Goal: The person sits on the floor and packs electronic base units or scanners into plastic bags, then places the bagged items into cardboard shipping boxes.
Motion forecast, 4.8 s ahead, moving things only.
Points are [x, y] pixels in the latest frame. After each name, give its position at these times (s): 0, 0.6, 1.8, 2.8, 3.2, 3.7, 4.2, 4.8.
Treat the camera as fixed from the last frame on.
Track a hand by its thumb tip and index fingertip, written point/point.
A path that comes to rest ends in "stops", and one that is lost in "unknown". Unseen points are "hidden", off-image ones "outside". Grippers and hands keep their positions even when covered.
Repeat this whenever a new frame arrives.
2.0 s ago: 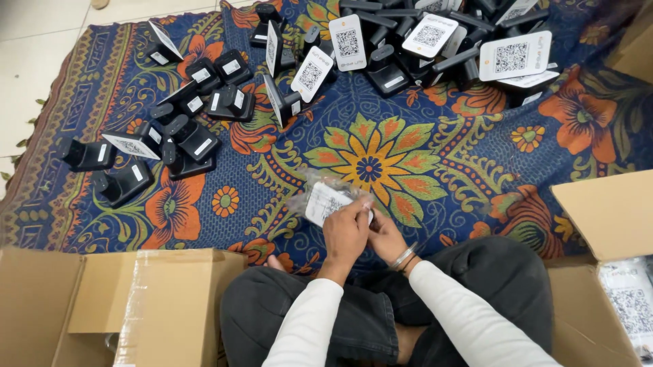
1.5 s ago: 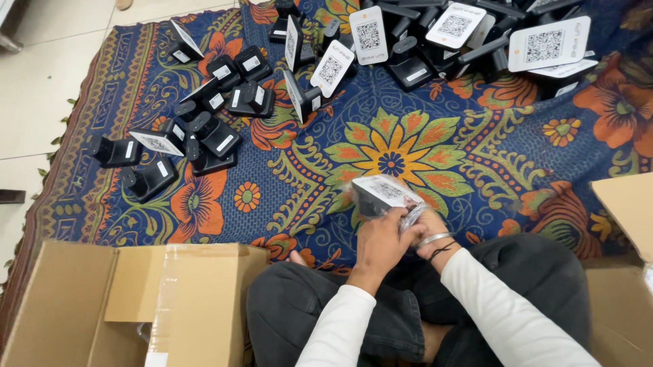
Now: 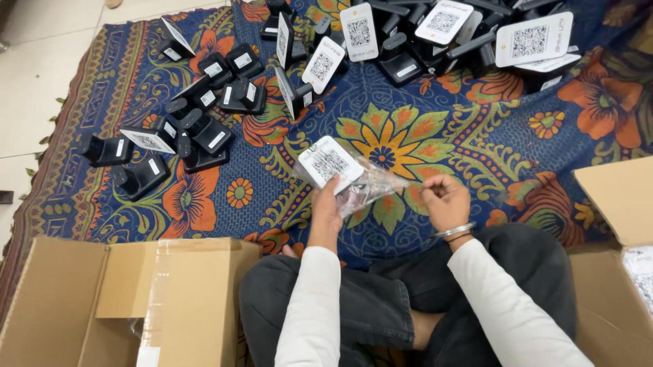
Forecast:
QR code stand in clear plastic bag: [332, 168] [360, 184] [378, 186] [406, 186] outside outside outside outside
left hand: [337, 177]/[338, 173] [357, 186]/[360, 194] [362, 206]/[347, 193] [395, 195]/[392, 178] outside outside outside outside
right hand: [420, 192]/[421, 187] [437, 161]/[406, 188] [395, 195]/[393, 182] [445, 175]/[417, 178] outside outside outside outside

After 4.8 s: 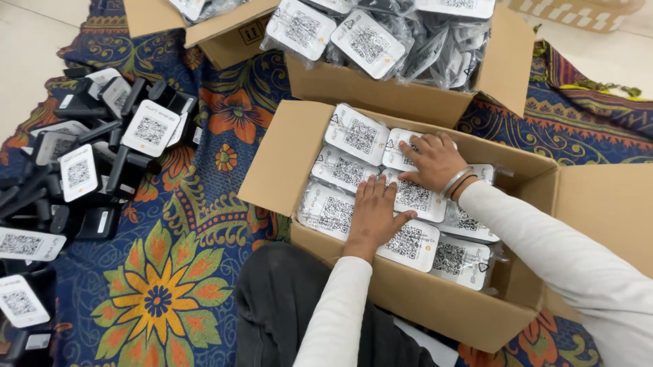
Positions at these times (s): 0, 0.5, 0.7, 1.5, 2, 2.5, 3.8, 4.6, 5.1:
QR code stand in clear plastic bag: [410, 151] [398, 195] hidden hidden hidden hidden hidden hidden hidden
left hand: [416, 212]/[393, 183] [142, 278]/[144, 272] outside outside outside outside outside outside outside
right hand: [401, 179]/[402, 146] [182, 288]/[177, 266] outside outside outside outside [149, 356]/[145, 345] [176, 335]/[168, 335] [176, 348]/[176, 340]

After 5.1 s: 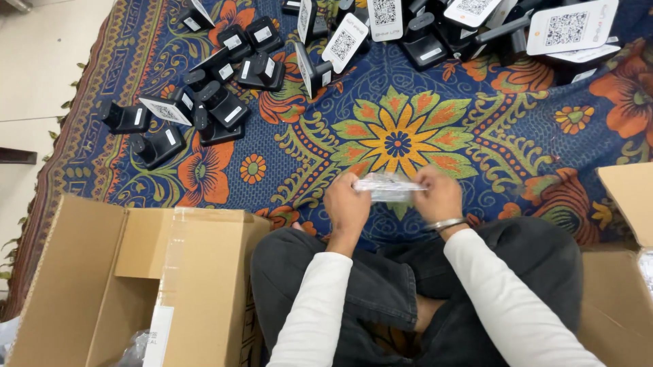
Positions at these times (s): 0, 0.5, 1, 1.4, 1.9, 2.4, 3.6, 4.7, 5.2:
black stand with white QR code plate: [312, 71] [312, 71] [317, 75] [326, 80] [423, 203] [394, 176] [360, 202] [393, 170] [382, 179]
clear plastic bag: [390, 188] [353, 162] [324, 140] [310, 131] [347, 165] [360, 175] [367, 198] [399, 184] [391, 197]
left hand: [368, 187]/[362, 185] [333, 150]/[326, 139] [316, 123]/[309, 134] [299, 121]/[294, 123] [333, 141]/[336, 143] [352, 158]/[357, 157] [407, 191]/[410, 180] [400, 185]/[396, 178] [381, 181]/[385, 183]
right hand: [403, 191]/[412, 187] [387, 176]/[396, 168] [310, 83]/[323, 62] [322, 73]/[336, 53] [444, 180]/[424, 174] [422, 188]/[406, 183] [393, 215]/[387, 206] [402, 200]/[401, 179] [412, 186]/[414, 178]

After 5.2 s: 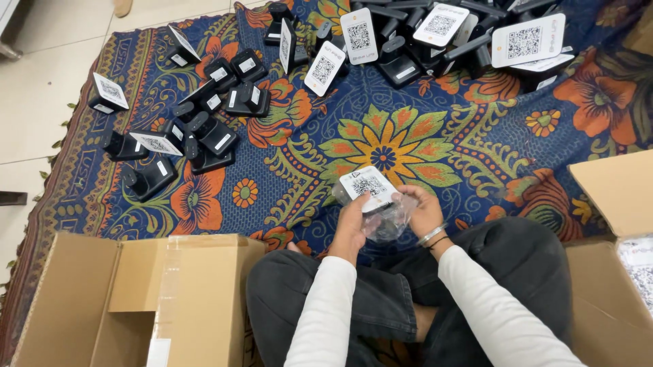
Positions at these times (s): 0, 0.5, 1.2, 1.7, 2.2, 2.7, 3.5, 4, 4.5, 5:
black stand with white QR code plate: [368, 191] [367, 188] [352, 184] [346, 183] [361, 185] [357, 189] [366, 190] [367, 193] [370, 208] [369, 213]
clear plastic bag: [377, 207] [378, 203] [364, 198] [364, 192] [365, 195] [364, 197] [365, 205] [368, 204] [371, 213] [369, 211]
left hand: [366, 192]/[371, 194] [361, 192]/[369, 196] [345, 187]/[359, 191] [362, 197]/[362, 189] [349, 208]/[354, 211] [350, 194]/[349, 206] [350, 208]/[346, 206] [360, 204]/[337, 207] [351, 211]/[348, 196] [369, 207]/[368, 207]
right hand: [396, 194]/[398, 187] [396, 208]/[396, 202] [385, 220]/[387, 219] [392, 218]/[392, 218] [401, 192]/[402, 189] [403, 202]/[405, 196] [371, 217]/[380, 210] [374, 198]/[396, 171] [384, 219]/[373, 201] [388, 216]/[372, 197]

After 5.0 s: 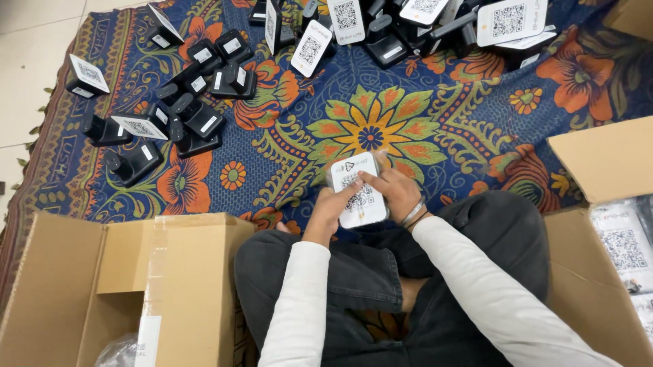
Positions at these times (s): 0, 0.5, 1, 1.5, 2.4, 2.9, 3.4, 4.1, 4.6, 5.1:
black stand with white QR code plate: [359, 190] [368, 182] [407, 161] [608, 176] outside outside outside hidden hidden hidden
clear plastic bag: [359, 188] [365, 179] [404, 159] [603, 169] outside outside outside hidden hidden hidden
clear plastic bag: hidden hidden hidden hidden hidden hidden hidden hidden outside [82, 333]
left hand: [360, 184]/[358, 184] [364, 175]/[351, 160] [387, 151]/[394, 150] [586, 199]/[590, 191] outside outside outside [356, 150]/[341, 118] outside [90, 316]/[98, 329]
right hand: [378, 193]/[363, 174] [371, 182]/[370, 174] [400, 176]/[437, 150] [571, 203]/outside outside outside outside [368, 165]/[363, 134] [141, 337]/[120, 325] [105, 336]/[103, 318]

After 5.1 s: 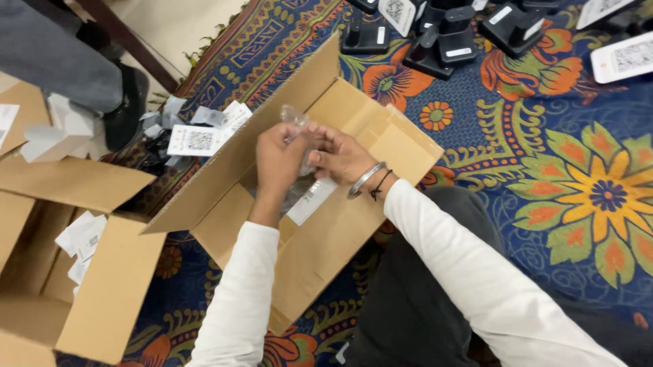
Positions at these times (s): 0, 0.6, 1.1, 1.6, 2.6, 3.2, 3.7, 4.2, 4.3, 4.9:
black stand with white QR code plate: [624, 58] [624, 58] [624, 58] [624, 58] [624, 58] [647, 129] [620, 233] [614, 227] [620, 218] [627, 220]
clear plastic bag: [297, 138] [594, 163] [582, 207] [586, 227] [581, 128] [580, 137] [584, 186] [594, 180] [591, 184] [598, 213]
left hand: [309, 131]/[301, 144] [600, 197]/[602, 196] [595, 229]/[601, 218] [549, 218]/[548, 199] [576, 120]/[559, 99] [571, 118]/[576, 106] [584, 180]/[581, 170] [594, 224]/[585, 220] [595, 235]/[594, 229] [626, 272]/[624, 267]
right hand: [311, 155]/[305, 139] [604, 216]/outside [625, 256]/[630, 253] [631, 257]/[634, 257] [603, 98]/[598, 111] [641, 148]/[629, 142] [627, 254]/[602, 233] [598, 240]/[582, 234] [593, 240]/[591, 228] [594, 244]/[582, 229]

